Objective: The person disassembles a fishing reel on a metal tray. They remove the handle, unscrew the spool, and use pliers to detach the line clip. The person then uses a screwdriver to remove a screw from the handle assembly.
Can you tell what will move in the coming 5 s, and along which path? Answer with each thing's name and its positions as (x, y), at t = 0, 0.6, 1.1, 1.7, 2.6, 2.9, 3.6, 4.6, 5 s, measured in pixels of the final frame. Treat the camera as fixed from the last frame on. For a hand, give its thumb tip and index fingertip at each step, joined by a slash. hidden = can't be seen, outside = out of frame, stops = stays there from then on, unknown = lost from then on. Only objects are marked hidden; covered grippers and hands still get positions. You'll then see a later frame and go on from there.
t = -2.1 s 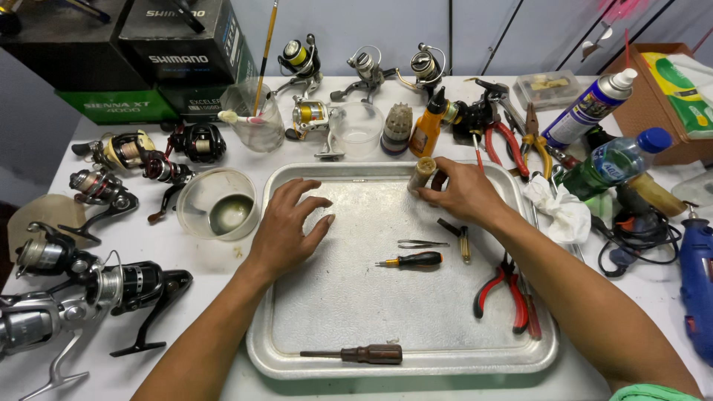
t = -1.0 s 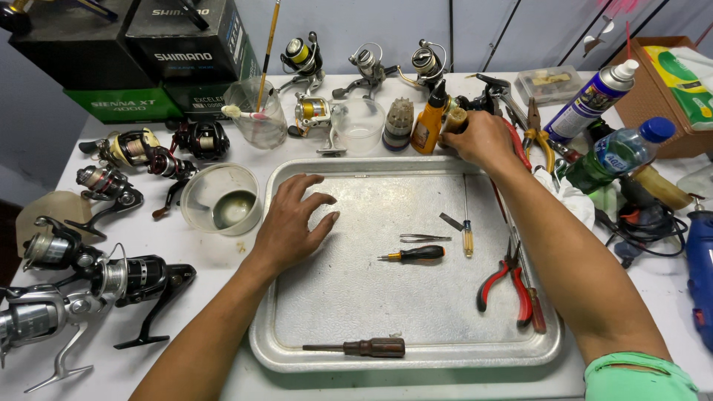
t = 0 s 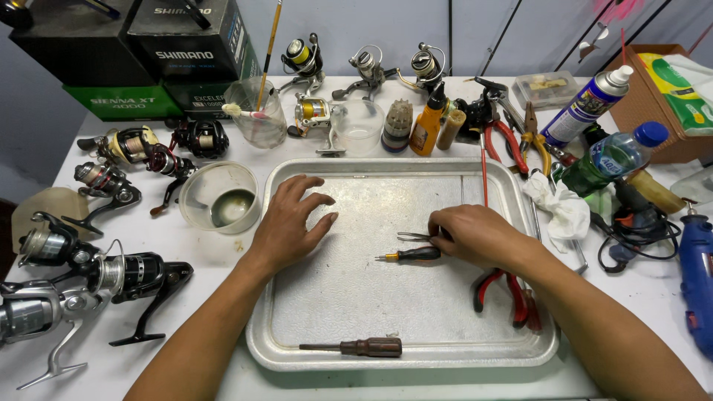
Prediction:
metal tweezers: (418, 236) (515, 181) (505, 191) (488, 209) stops
thin red paintbrush: (483, 173) (483, 173) (478, 182) (441, 109) (296, 79) (262, 99) stops
black and gold spinning reel: (477, 114) (477, 114) (477, 114) (477, 114) (477, 114) (477, 114) (477, 114) (372, 201) (320, 209)
reel crank handle with black knob: (490, 87) (490, 87) (490, 87) (490, 87) (490, 87) (490, 87) (490, 87) (393, 200) (366, 230)
left hand: (333, 215)/(332, 204) (333, 216)/(330, 202) (331, 217)/(329, 203) (330, 219)/(326, 205) (362, 222)/(359, 206) (320, 222)/(315, 209) (320, 226)/(317, 214) (343, 212)/(337, 180) (330, 199)/(314, 181)
right hand: (437, 241)/(436, 233) (518, 198)/(528, 195) (484, 193)/(494, 194) (479, 132)/(488, 140) (318, 109)/(364, 113) (431, 169)/(446, 149) (476, 99)/(484, 57) (376, 194)/(388, 184) (397, 215)/(398, 199)

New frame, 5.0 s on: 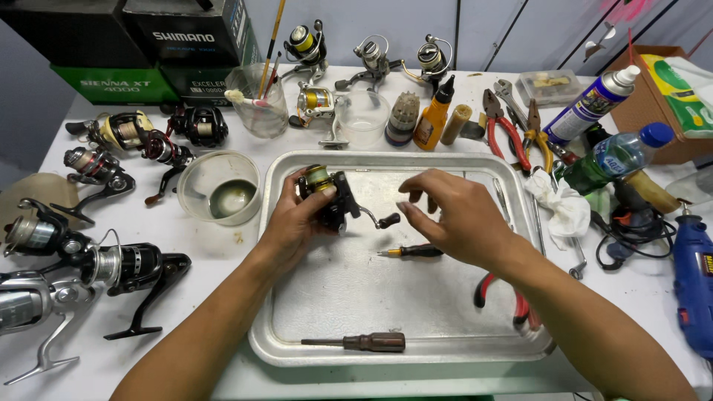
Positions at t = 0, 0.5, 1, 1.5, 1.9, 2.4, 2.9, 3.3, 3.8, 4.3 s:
black and gold spinning reel: (326, 197) (332, 199) (327, 195) (324, 194) (316, 192) (314, 189) (329, 193) (360, 205) (395, 201) (400, 221)
black and orange screwdriver: (412, 252) (483, 198) (507, 204) stops
brown-handled screwdriver: (364, 342) (364, 342) (364, 342) (376, 342) (407, 341) (444, 296) (519, 139) (527, 159) stops
reel crank handle with black knob: (377, 219) (369, 223) (363, 220) (359, 218) (354, 214) (352, 221) (359, 229) (388, 235) hidden hidden
left hand: (333, 188)/(315, 170) (330, 200)/(313, 168) (324, 199)/(308, 169) (313, 198)/(306, 163) (303, 196)/(300, 162) (297, 199)/(303, 157) (313, 204)/(312, 155) (341, 219)/(340, 156) (343, 213)/(364, 156) (364, 238)/(402, 205)
right hand: (403, 205)/(403, 189) (472, 212)/(485, 201) (445, 256)/(445, 230) (378, 347)/(384, 331) (419, 338)/(413, 319) (439, 315)/(431, 302) (511, 165)/(528, 159) (452, 190)/(450, 176) (425, 219)/(428, 231) (412, 250)/(418, 265)

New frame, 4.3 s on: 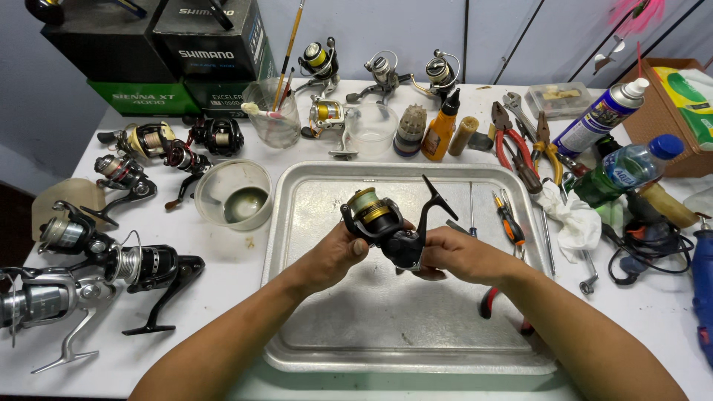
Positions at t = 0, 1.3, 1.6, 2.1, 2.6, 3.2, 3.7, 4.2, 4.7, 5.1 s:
left hand: (364, 245)/(404, 215) (390, 249)/(394, 260) (394, 239)/(397, 248) (388, 235)/(392, 242) (388, 230)/(389, 241) (386, 230)/(387, 244) (384, 231)/(385, 244) (380, 225)/(382, 242) (381, 225)/(385, 248) (383, 227)/(386, 248)
right hand: (413, 259)/(419, 275) (411, 253)/(419, 256) (421, 232)/(414, 245) (410, 233)/(408, 248) (414, 237)/(411, 245) (405, 248)/(409, 252) (406, 242)/(401, 246) (408, 240)/(410, 256) (408, 240)/(412, 261) (401, 246)/(409, 257)

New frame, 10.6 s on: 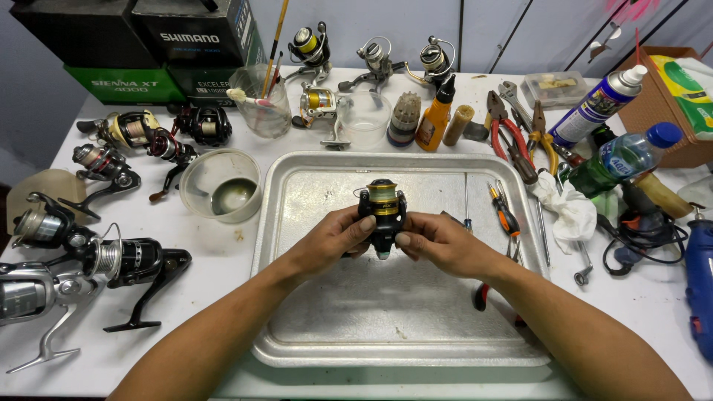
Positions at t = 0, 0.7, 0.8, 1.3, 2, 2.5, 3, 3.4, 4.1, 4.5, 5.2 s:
black and gold spinning reel: (383, 214) (380, 212) (382, 215) (383, 214) (380, 210) (351, 190) (331, 184) (333, 182) (337, 181) (342, 185) (385, 207)
reel crank handle with black knob: hidden hidden hidden hidden (346, 252) (333, 242) (323, 238) (325, 237) (330, 236) (328, 240) (360, 234)
small black handle screw cap: hidden hidden hidden hidden hidden (421, 204) (404, 192) (400, 237) (411, 255) (401, 193) (398, 194)
left hand: (374, 216)/(376, 234) (372, 215)/(372, 234) (373, 216)/(374, 236) (373, 215)/(376, 234) (372, 211)/(375, 229) (335, 179)/(362, 202) (312, 176)/(346, 193) (316, 175)/(342, 198) (320, 177)/(346, 198) (328, 179)/(351, 202) (385, 249)/(392, 220)
right hand: (396, 236)/(401, 249) (393, 244)/(393, 240) (395, 236)/(400, 249) (389, 242)/(398, 249) (393, 238)/(394, 241) (426, 194)/(410, 217) (410, 196)/(404, 185) (404, 248)/(395, 228) (414, 262)/(397, 260) (402, 204)/(400, 189) (369, 231)/(378, 170)

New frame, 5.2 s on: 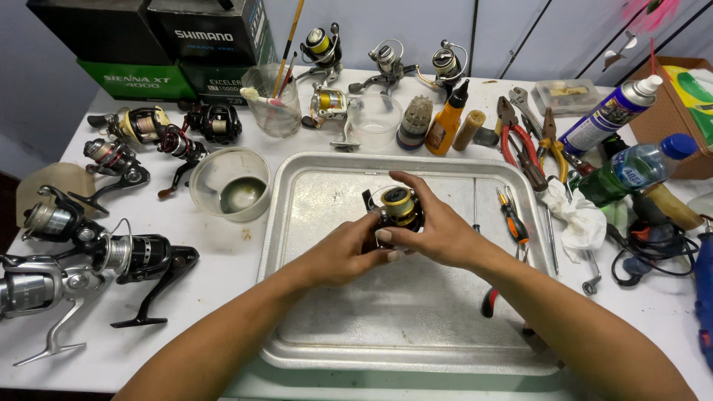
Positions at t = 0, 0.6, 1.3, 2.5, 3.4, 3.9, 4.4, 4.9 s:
black and gold spinning reel: (397, 209) (434, 183) (449, 180) stops
reel crank handle with black knob: (372, 236) (398, 232) (374, 221) (383, 214) (397, 241) (381, 210) (372, 213) (367, 210)
left hand: (396, 252)/(403, 223) (397, 245)/(400, 191) (379, 220)/(388, 196) (385, 224)/(386, 205) (393, 242)/(398, 235) (379, 215)/(382, 200) (374, 215)/(380, 207) (368, 217)/(366, 196)
right hand: (380, 233)/(390, 173) (407, 198)/(447, 154) (432, 182)/(451, 154) (430, 183)/(449, 158) (428, 187)/(447, 160) (429, 185)/(447, 158) (437, 177)/(454, 157) (435, 182)/(448, 157)

